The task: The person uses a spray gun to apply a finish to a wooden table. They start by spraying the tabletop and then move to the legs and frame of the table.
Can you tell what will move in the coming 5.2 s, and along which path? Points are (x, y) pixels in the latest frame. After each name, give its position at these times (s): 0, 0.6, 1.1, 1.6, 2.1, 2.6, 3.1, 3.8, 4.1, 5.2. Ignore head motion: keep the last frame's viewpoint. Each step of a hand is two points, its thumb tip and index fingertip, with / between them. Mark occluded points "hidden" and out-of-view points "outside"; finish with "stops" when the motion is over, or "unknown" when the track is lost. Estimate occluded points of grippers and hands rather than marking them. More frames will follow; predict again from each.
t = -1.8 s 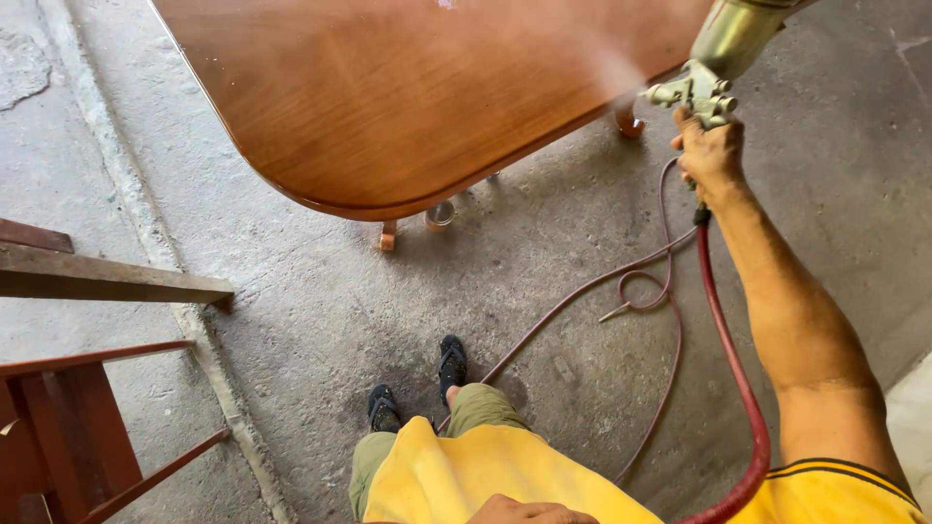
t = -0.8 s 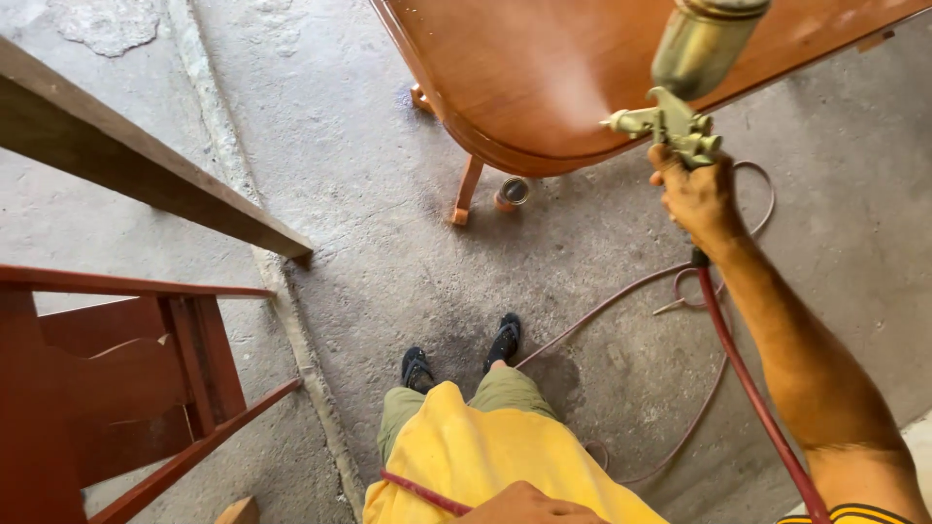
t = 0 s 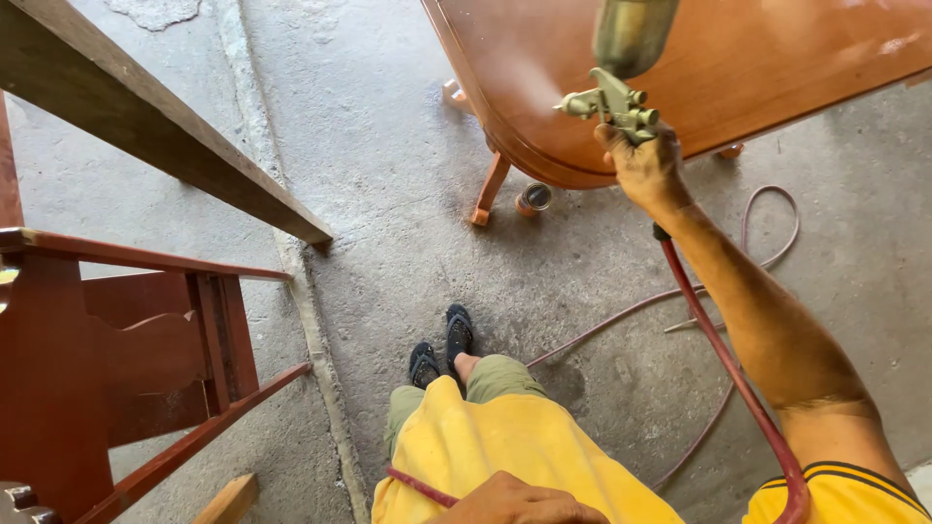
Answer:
metal spray gun with paint cup: (617, 87) (707, 56) (606, 69) (567, 33) (670, 13) (695, 1) outside outside outside outside
long red air hose: (732, 371) (774, 362) (706, 348) (665, 311) (692, 289) (691, 260) (654, 258) (613, 221) (635, 221) hidden
left hand: outside/(595, 518) (577, 523)/(606, 507) (547, 513)/(578, 496) (497, 476)/(531, 463) (473, 446)/(506, 433) (482, 431)/(513, 416) (474, 433)/(505, 420) (449, 409)/(483, 399) (456, 411)/(491, 399) unknown
right hand: (601, 125)/(606, 127) (671, 87)/(682, 100) (590, 109)/(594, 126) (555, 74)/(559, 92) (640, 44)/(646, 67) (663, 26)/(668, 52) (560, 31)/(568, 58) (519, 5)/(530, 30) (565, 1)/(572, 27) (588, 5)/(595, 22)

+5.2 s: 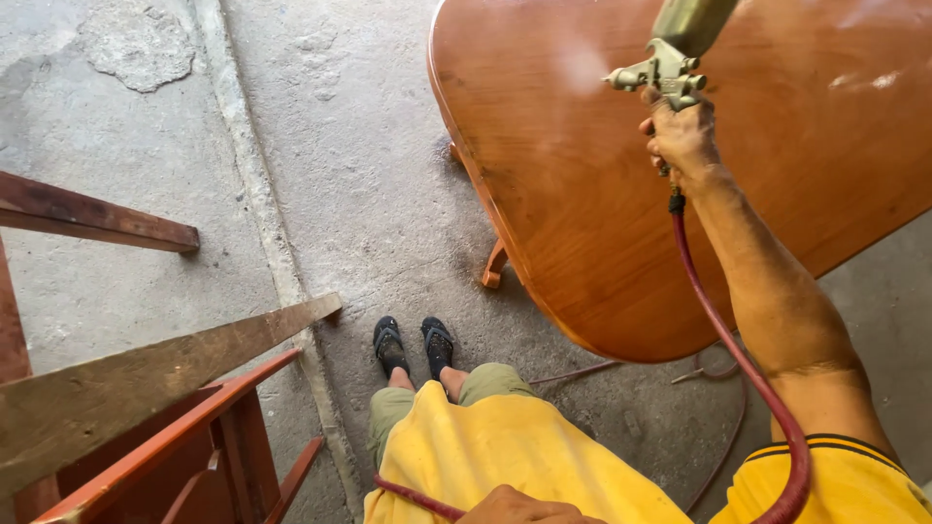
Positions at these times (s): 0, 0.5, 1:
metal spray gun with paint cup: (673, 61) (575, 77) (569, 71)
right hand: (645, 91)/(648, 103) (559, 110)/(564, 130) (554, 101)/(558, 119)

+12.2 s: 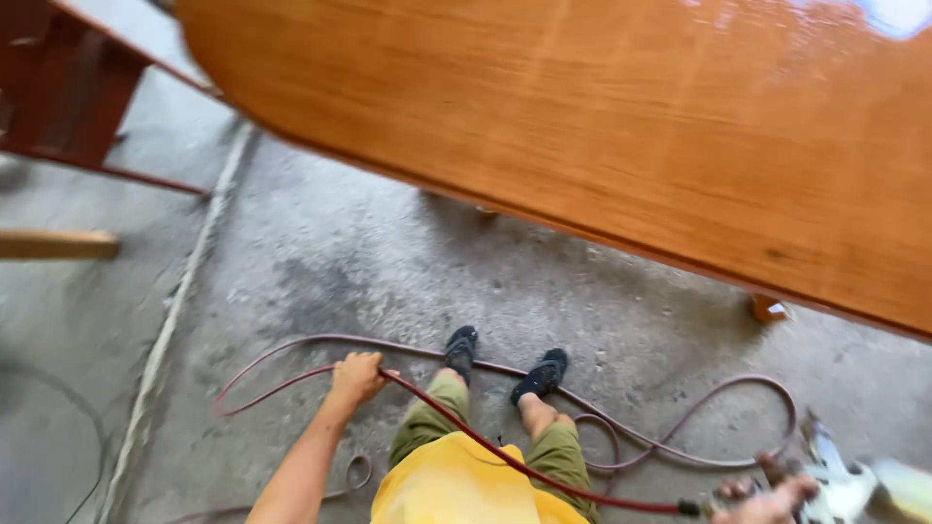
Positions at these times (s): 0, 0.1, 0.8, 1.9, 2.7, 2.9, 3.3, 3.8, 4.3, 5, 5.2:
metal spray gun with paint cup: (852, 489) (837, 456) (740, 328) (784, 293) (706, 267) (690, 266) (710, 271) (762, 295) (768, 307) (727, 282) (707, 272)
long red air hose: (502, 456) (510, 434) (565, 357) (610, 355) (596, 360) (598, 365) (597, 361) (607, 361) (608, 359) (596, 365) (592, 365)
left hand: (399, 370)/(380, 363) (402, 360)/(384, 352) (489, 310)/(495, 303) (536, 351)/(550, 339) (529, 358)/(540, 351) (528, 360)/(540, 353) (529, 360)/(539, 353) (524, 364)/(540, 351) (519, 363)/(532, 356) (522, 374)/(524, 368) (523, 374)/(522, 368)
right hand: (794, 500)/(783, 492) (795, 492)/(783, 485) (718, 322)/(713, 323) (760, 285)/(765, 294) (685, 276)/(685, 277) (673, 278)/(671, 275) (688, 277)/(697, 276) (738, 292)/(740, 298) (748, 301)/(744, 307) (703, 285)/(713, 288) (684, 277)/(693, 280)

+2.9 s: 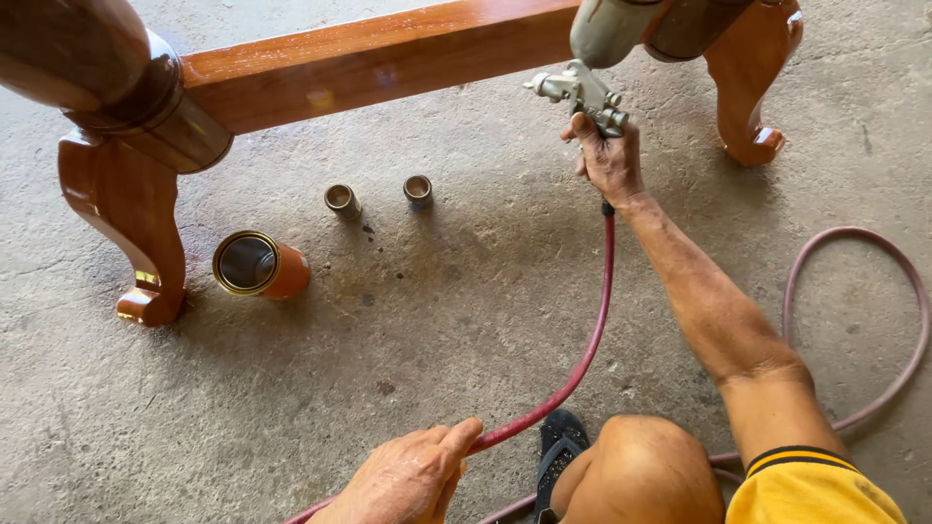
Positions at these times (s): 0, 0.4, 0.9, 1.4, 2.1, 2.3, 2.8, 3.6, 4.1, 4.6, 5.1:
metal spray gun with paint cup: (585, 80) (615, 81) (706, 68) (728, 78) (646, 90) (609, 97) (537, 99) (448, 100) (533, 84) (633, 79) (658, 60)
long red air hose: (585, 364) (579, 359) (592, 342) (590, 336) (582, 364) (577, 371) (554, 379) (532, 391) (542, 374) (561, 373) (580, 369)
left hand: (457, 469)/(471, 429) (459, 468)/(470, 431) (458, 479)/(470, 423) (452, 482)/(467, 443) (471, 503)/(467, 483) (472, 503)/(464, 486) (472, 523)/(458, 499) outside/(458, 509) outside/(452, 507) outside/(452, 507) outside/(461, 502)
right hand: (577, 118)/(568, 128) (594, 114)/(602, 112) (673, 89)/(677, 103) (696, 92)/(692, 113) (619, 119)/(633, 119) (586, 129)/(599, 128) (516, 137)/(536, 137) (438, 146)/(447, 143) (511, 122)/(526, 120) (604, 109)/(619, 113) (624, 94)/(638, 93)

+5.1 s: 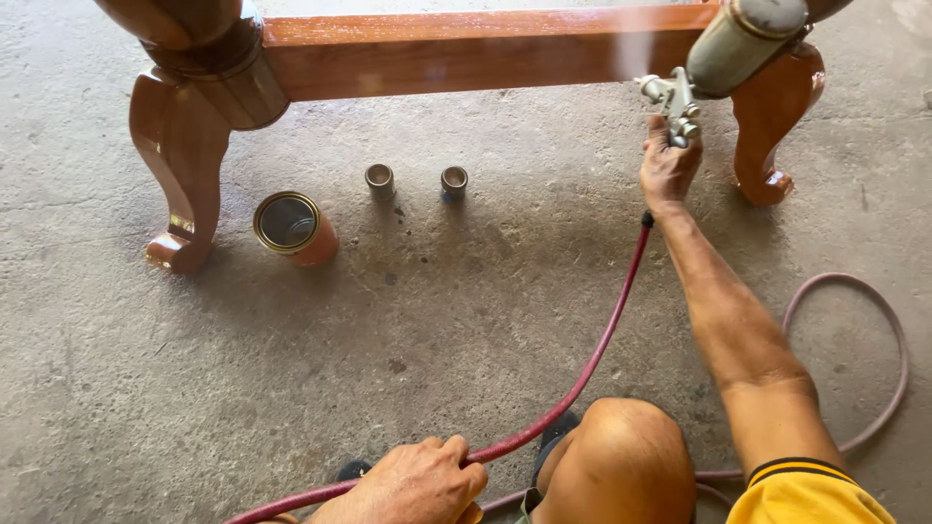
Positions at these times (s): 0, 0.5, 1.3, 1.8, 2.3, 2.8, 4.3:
metal spray gun with paint cup: (687, 90) (568, 76) (405, 57) (348, 83) (420, 85) (515, 104) (368, 108)
long red air hose: (590, 368) (557, 378) (488, 340) (474, 343) (479, 355) (511, 363) (461, 355)
left hand: (474, 518)/(460, 487) (475, 509)/(462, 497) (450, 493)/(444, 481) (446, 491)/(444, 480) (445, 501)/(431, 491) stops
right hand: (652, 117)/(664, 119) (541, 115)/(554, 115) (394, 106)/(412, 106) (343, 128)/(356, 119) (402, 126)/(427, 125) (490, 139)/(510, 145) (358, 149)/(372, 143)

